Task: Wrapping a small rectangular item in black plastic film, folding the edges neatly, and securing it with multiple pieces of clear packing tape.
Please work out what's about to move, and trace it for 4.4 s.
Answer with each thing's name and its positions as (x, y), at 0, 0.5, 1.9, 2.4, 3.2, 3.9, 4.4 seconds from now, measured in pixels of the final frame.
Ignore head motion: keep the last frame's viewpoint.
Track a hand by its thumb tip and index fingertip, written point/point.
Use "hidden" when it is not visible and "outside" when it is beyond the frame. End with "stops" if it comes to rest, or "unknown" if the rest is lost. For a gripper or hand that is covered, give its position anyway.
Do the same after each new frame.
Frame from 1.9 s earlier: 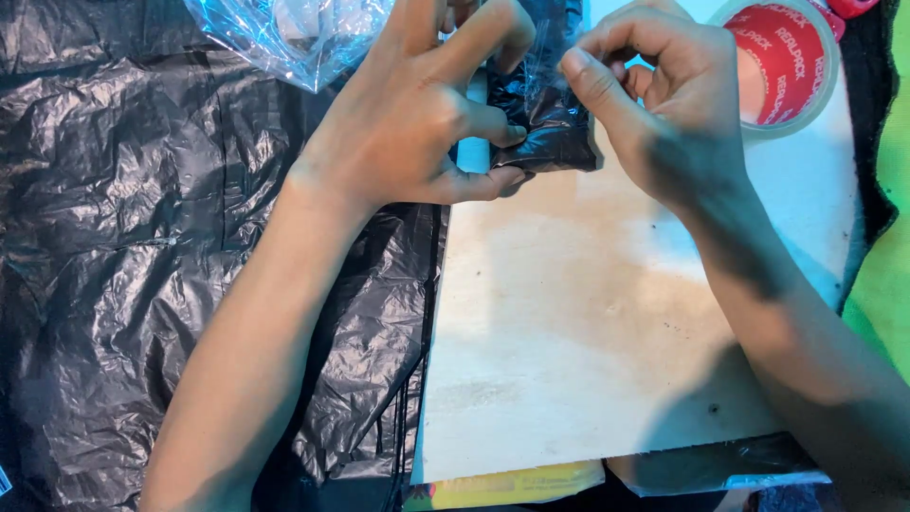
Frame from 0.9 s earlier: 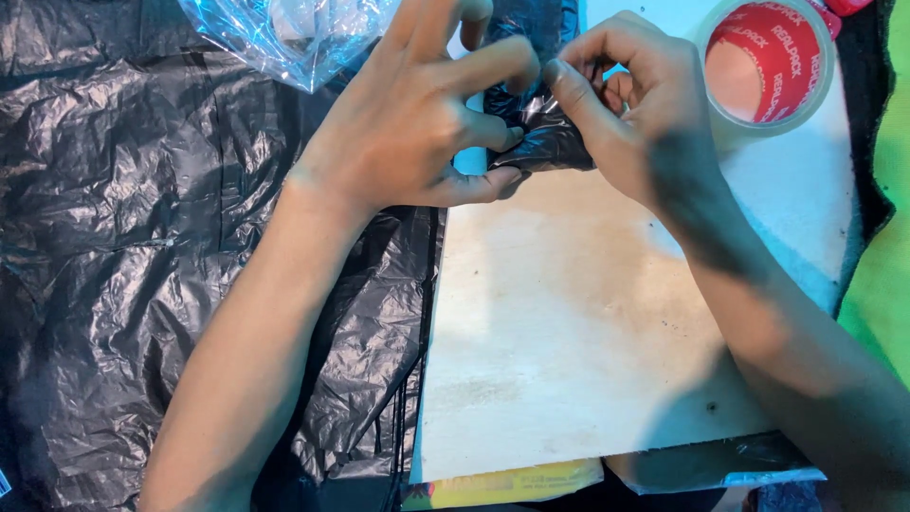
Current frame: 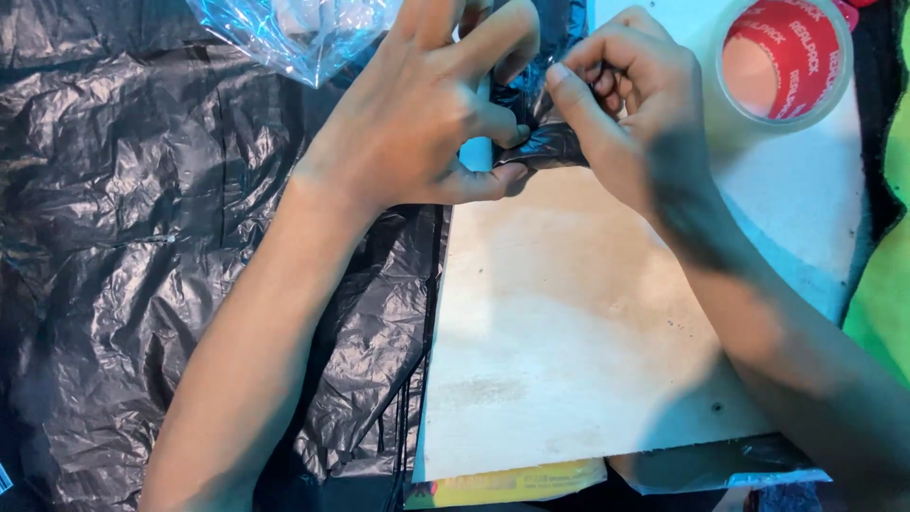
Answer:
small package wrapped in black plastic: (542, 74) (541, 73) (540, 52) (541, 42) (537, 46) (543, 39) (544, 33)
strip of clear packing tape: (537, 94) (535, 96) (543, 89) (548, 73) (551, 80) (553, 80) (548, 72)
left hand: (536, 145)/(476, 133) (530, 143)/(476, 133) (534, 159)/(493, 140) (542, 155)/(547, 103) (528, 179)/(542, 93) (540, 164)/(561, 19) (541, 178)/(522, 85)
right hand: (550, 69)/(562, 85) (543, 80)/(565, 87) (545, 94)/(562, 81) (556, 74)/(583, 23) (550, 74)/(583, 36) (595, 38)/(593, 29) (568, 51)/(596, 22)

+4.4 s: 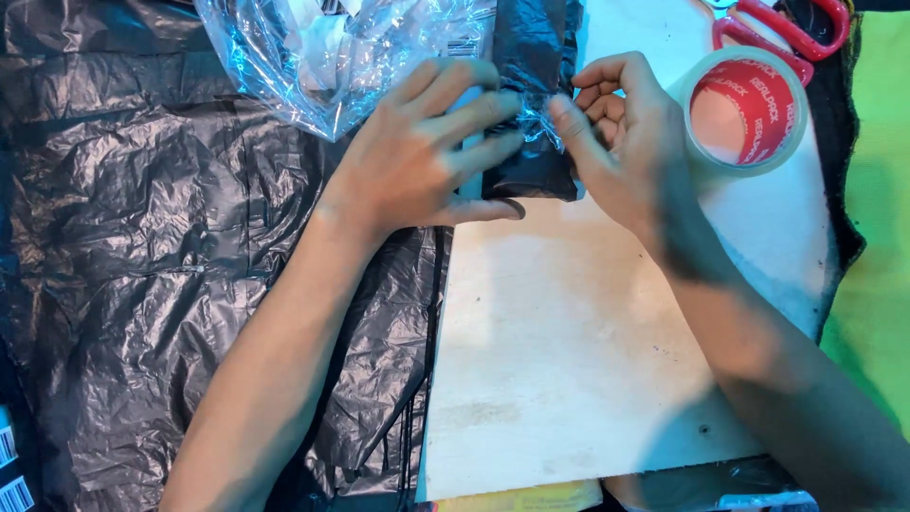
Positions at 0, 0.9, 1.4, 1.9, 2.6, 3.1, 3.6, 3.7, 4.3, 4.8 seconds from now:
small package wrapped in black plastic: (533, 94) (534, 76) (538, 76) (534, 128) (621, 74) (642, 82) (525, 59) (546, 42) (548, 153) (532, 184)
left hand: (533, 216)/(515, 137) (552, 201)/(523, 67) (510, 130)/(469, 52) (549, 152)/(540, 149) (552, 139)/(534, 132) (518, 145)/(554, 87) (460, 78)/outside (488, 80)/outside (535, 119)/(547, 115) (517, 109)/(449, 155)
right hand: (555, 107)/(578, 83) (610, 147)/(643, 14) (570, 131)/(592, 44) (589, 104)/(593, 51) (604, 116)/(649, 29) (668, 97)/(711, 12) (667, 54)/(718, 35) (750, 102)/(717, 7) (562, 117)/(616, 33) (554, 112)/(555, 92)

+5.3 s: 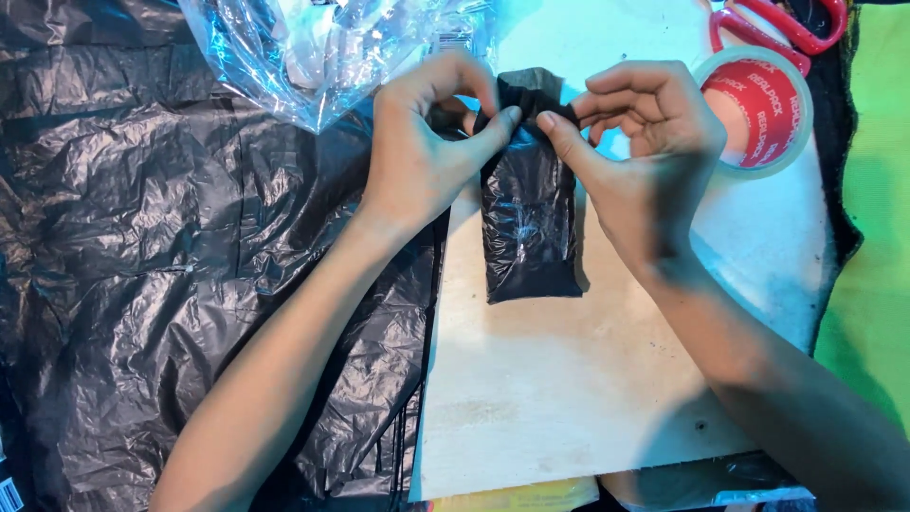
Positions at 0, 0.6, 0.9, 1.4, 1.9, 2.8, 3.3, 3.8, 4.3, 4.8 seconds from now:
small package wrapped in black plastic: (530, 192) (533, 197) (534, 198) (533, 202) (534, 207) (536, 209) (535, 212) (538, 213) (538, 216) (537, 205)
left hand: (516, 108)/(489, 122) (515, 113)/(505, 73) (511, 111)/(498, 117) (497, 122)/(514, 93) (546, 151)/(540, 102) (541, 159)/(535, 139) (535, 167)/(519, 153) (535, 172)/(525, 148) (533, 179)/(517, 158) (528, 156)/(526, 135)
right hand: (542, 114)/(595, 83) (546, 114)/(565, 105) (547, 119)/(547, 107) (545, 130)/(530, 111) (562, 132)/(535, 126) (580, 144)/(551, 145) (535, 113)/(541, 111) (525, 107)/(543, 113) (526, 104)/(540, 110) (540, 114)/(549, 108)

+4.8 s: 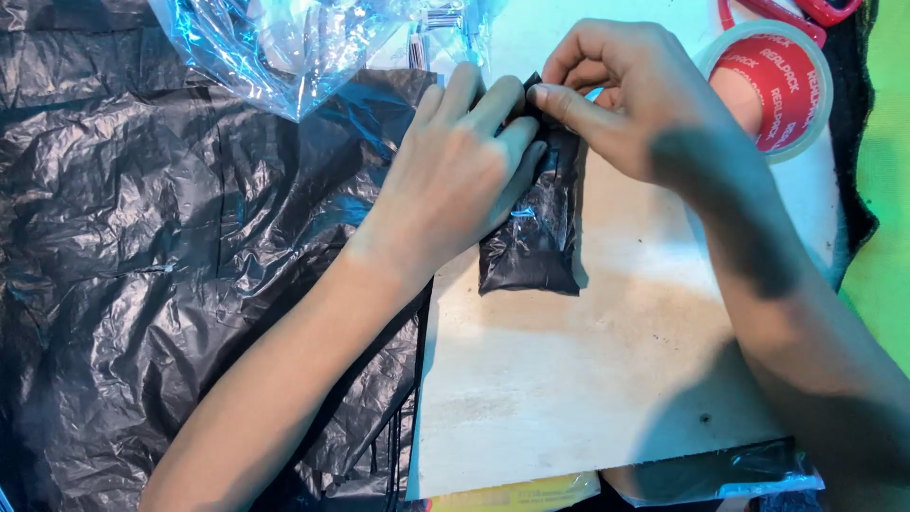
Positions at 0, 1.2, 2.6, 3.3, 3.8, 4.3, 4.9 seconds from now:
small package wrapped in black plastic: (535, 195) (506, 128) (479, 116) (490, 122) (484, 125) (510, 136) (536, 124)
left hand: (523, 143)/(521, 120) (508, 69)/(484, 23) (458, 44)/(470, 58) (465, 77)/(495, 42) (447, 72)/(495, 63) (474, 80)/(506, 105) (538, 109)/(534, 97)
right hand: (537, 96)/(546, 90) (543, 55)/(530, 47) (475, 127)/(476, 59) (591, 66)/(585, 23) (550, 112)/(548, 61) (567, 106)/(569, 57) (607, 48)/(629, 33)

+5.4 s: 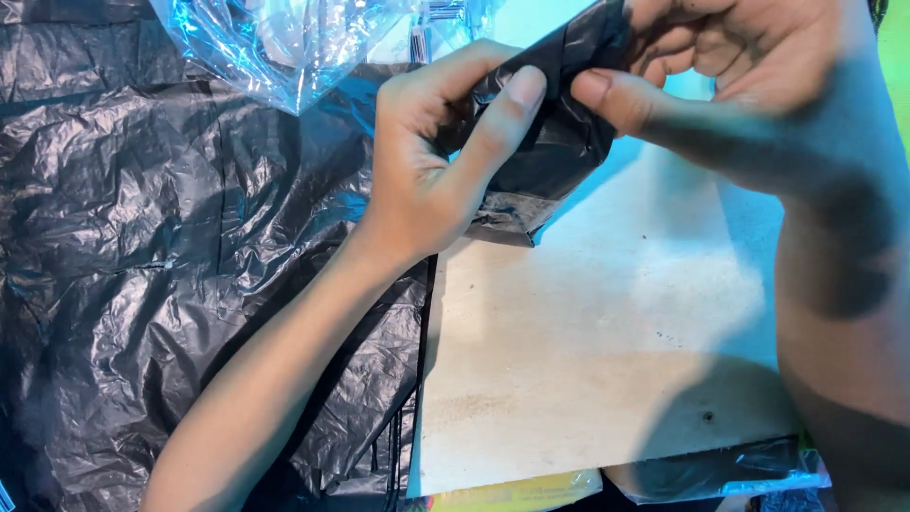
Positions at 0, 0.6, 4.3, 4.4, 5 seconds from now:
small package wrapped in black plastic: (545, 135) (531, 139) (542, 141) (537, 142) (503, 130)
left hand: (526, 88)/(541, 110) (541, 66)/(543, 74) (571, 131)/(574, 85) (569, 123)/(578, 78) (527, 84)/(504, 76)
right hand: (593, 94)/(637, 36) (574, 144)/(551, 48) unknown

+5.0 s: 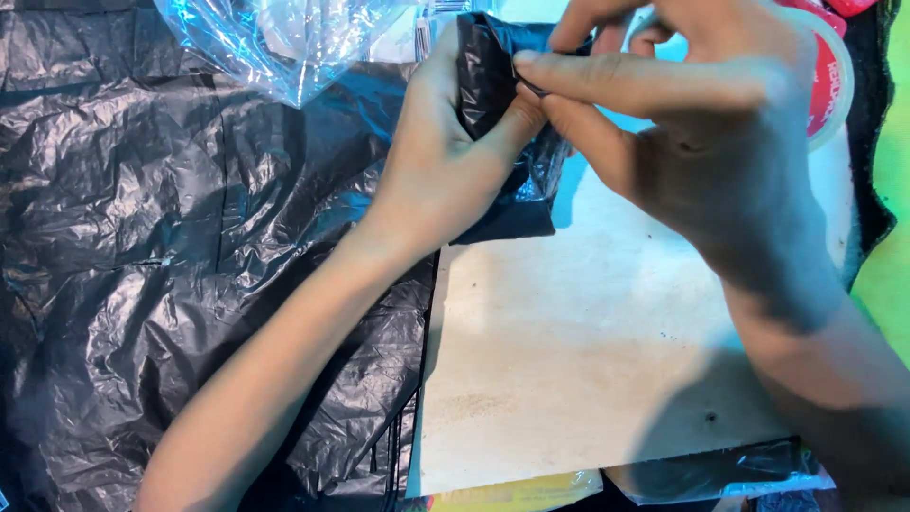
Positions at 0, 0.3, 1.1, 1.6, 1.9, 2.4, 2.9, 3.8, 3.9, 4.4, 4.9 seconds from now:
small package wrapped in black plastic: (515, 131) (507, 126) (544, 72) (527, 76) (528, 77) (544, 55) (572, 79) (575, 92) (577, 92) (586, 115) (586, 118)
left hand: (542, 83)/(517, 74) (483, 59)/(513, 30) (503, 27)/outside (508, 39)/outside (522, 57)/outside (551, 86)/(524, 16) (565, 133)/(555, 36) (566, 141)/(560, 42) (566, 144)/(559, 43) (574, 163)/(570, 62) (570, 123)/(569, 63)
right hand: (530, 65)/(526, 66) (525, 78)/(523, 59) (579, 47)/outside unknown

